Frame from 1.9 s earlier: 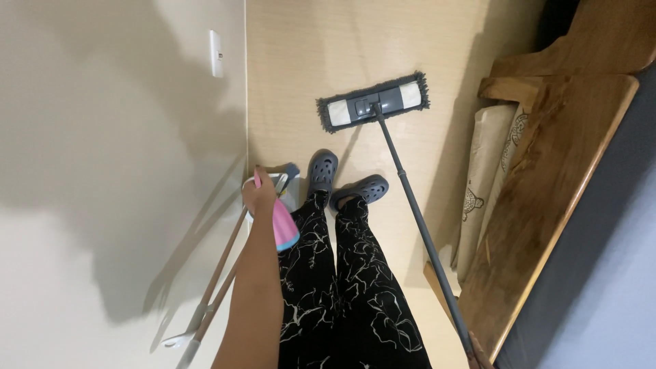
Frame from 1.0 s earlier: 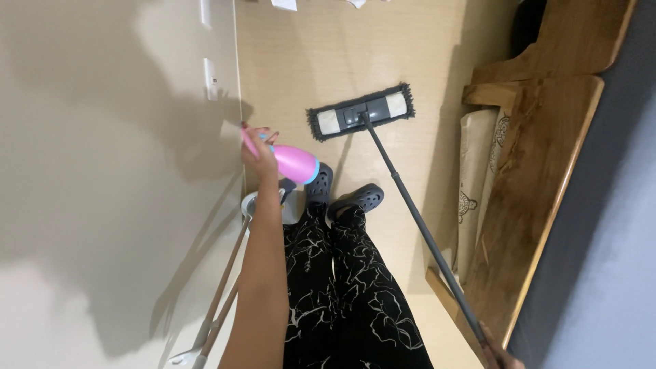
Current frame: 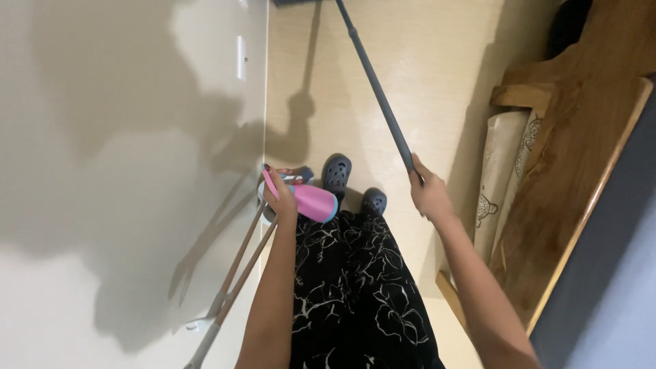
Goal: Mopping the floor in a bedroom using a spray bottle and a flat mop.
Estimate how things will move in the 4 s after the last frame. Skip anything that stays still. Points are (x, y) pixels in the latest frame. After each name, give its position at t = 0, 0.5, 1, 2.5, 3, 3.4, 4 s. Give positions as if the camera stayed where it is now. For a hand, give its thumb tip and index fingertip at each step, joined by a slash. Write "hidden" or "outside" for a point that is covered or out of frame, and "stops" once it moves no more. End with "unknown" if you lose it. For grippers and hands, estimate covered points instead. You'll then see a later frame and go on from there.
dark grey flat mop: (354, 34) (355, 111) (359, 206) (317, 160) (319, 101) (335, 117) (401, 247)
pink spray bottle: (308, 201) (325, 239) (342, 274) (317, 271) (314, 235) (325, 241) outside
left hand: (271, 169)/(285, 170) (288, 216)/(294, 211) (306, 252)/(318, 246) (360, 261)/(340, 244) (354, 220)/(331, 204) (365, 229)/(342, 198) outside/(414, 340)
right hand: (412, 173)/(414, 155) (412, 243)/(414, 222) (451, 339)/(449, 314) (355, 318)/(355, 302) (345, 243)/(344, 231) (359, 250)/(361, 234) outside

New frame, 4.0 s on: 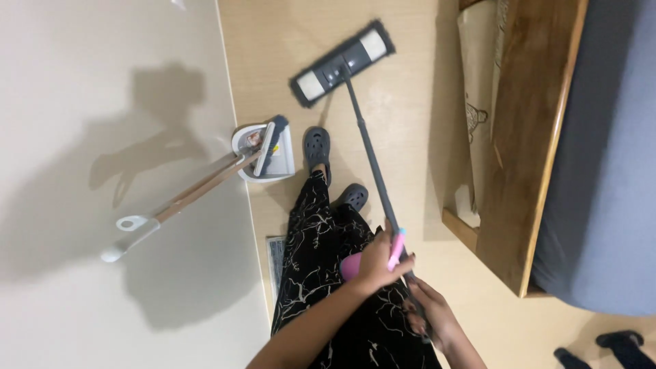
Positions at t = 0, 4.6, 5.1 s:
pink spray bottle: (361, 263) (359, 165) (335, 161)
left hand: (413, 254)/(394, 225) (380, 127)/(375, 125) (339, 121)/(338, 125)

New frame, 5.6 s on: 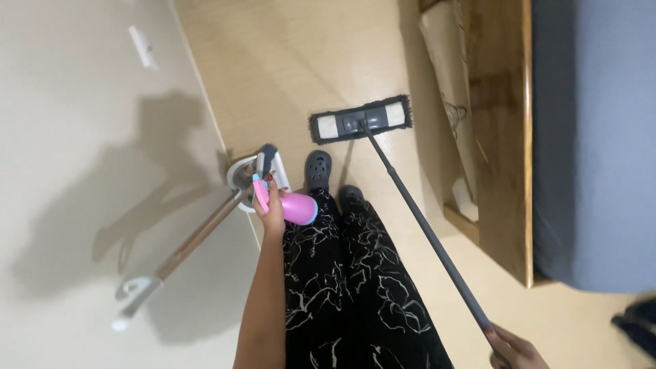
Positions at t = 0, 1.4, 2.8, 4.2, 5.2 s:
dark grey flat mop: hidden (342, 204) (343, 155) (348, 137) (383, 168)
pink spray bottle: (292, 206) (181, 284) (119, 91) (290, 242) (387, 278)
broom and dustpan set: (246, 184) (244, 192) (213, 71) (225, 70) (225, 70)
left hand: (272, 182)/(273, 178) (144, 267)/(125, 286) (61, 52)/(36, 76) (320, 233)/(275, 208) (421, 278)/(416, 248)

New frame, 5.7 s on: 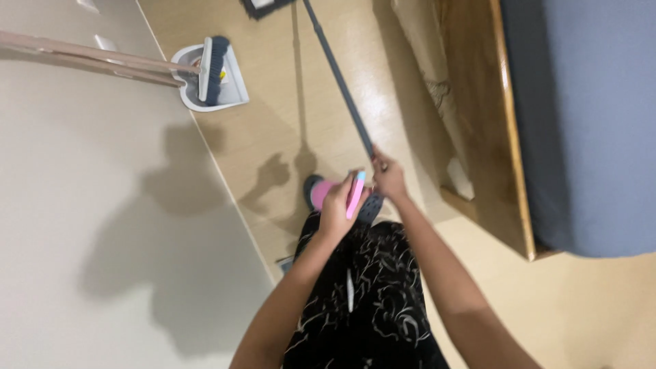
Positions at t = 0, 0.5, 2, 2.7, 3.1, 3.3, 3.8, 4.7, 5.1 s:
dark grey flat mop: (319, 31) (368, 63) (424, 127) (433, 141) (458, 187) (443, 230) (375, 230) (367, 235) (395, 284)
pink spray bottle: (330, 195) (364, 204) (385, 273) (415, 285) (466, 298) (482, 324) (437, 333) (439, 322) (481, 351)
left hand: (367, 190)/(360, 168) (402, 206)/(403, 192) (427, 278)/(416, 251) (461, 291)/(443, 254) (498, 278)/(494, 260) (519, 300)/(515, 292) (467, 309)/(458, 302) (483, 302)/(470, 289) (505, 323)/(494, 317)
right hand: (375, 163)/(375, 148) (451, 202)/(448, 194) (449, 267)/(452, 251) (450, 254)/(458, 229) (493, 291)/(500, 264) (546, 347)/(538, 309) (492, 325)/(487, 298) (499, 311)/(488, 284) (568, 339)/(548, 313)

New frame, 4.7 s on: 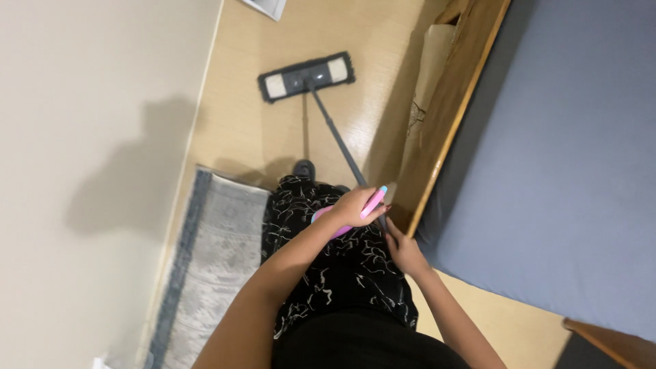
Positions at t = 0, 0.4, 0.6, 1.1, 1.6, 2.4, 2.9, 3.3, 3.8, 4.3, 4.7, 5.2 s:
dark grey flat mop: (329, 122) (322, 180) (296, 159) (229, 91) (272, 139) (226, 113) (279, 209) (267, 225) (205, 194) (273, 206) (326, 249) (309, 220)
pink spray bottle: (342, 217) (362, 249) (335, 240) (263, 233) (279, 224) (242, 250) (270, 288) (268, 315) (226, 317) (239, 311) (264, 306) (246, 311)
left hand: (386, 209)/(380, 201) (393, 229)/(387, 225) (361, 217)/(358, 213) (276, 198)/(273, 194) (296, 191)/(295, 187) (249, 213)/(246, 209) (262, 256)/(259, 252) (265, 283)/(263, 277) (222, 282)/(219, 276) (245, 279)/(242, 272) (276, 277)/(273, 270) (254, 281)/(252, 274)
right hand: (386, 236)/(388, 216) (419, 274)/(414, 256) (391, 245)/(387, 228) (306, 172)/(306, 161) (367, 228)/(362, 211) (296, 193)/(297, 180) (361, 291)/(359, 272) (354, 300)/(354, 284) (280, 258)/(282, 240) (350, 308)/(352, 293) outside (339, 334)/(344, 318)

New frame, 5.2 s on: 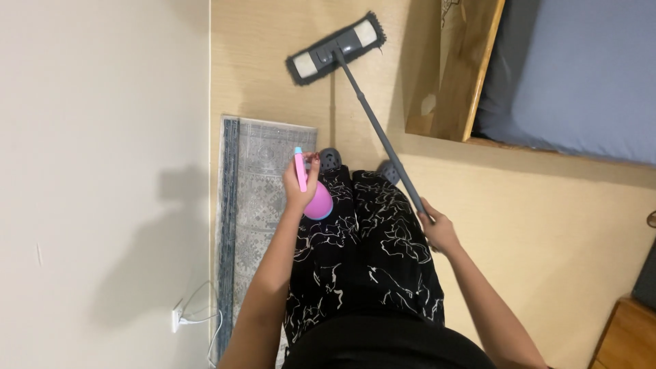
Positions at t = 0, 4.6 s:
pink spray bottle: (315, 195) (324, 220)
left hand: (317, 159)/(312, 155) (311, 182)/(320, 187)

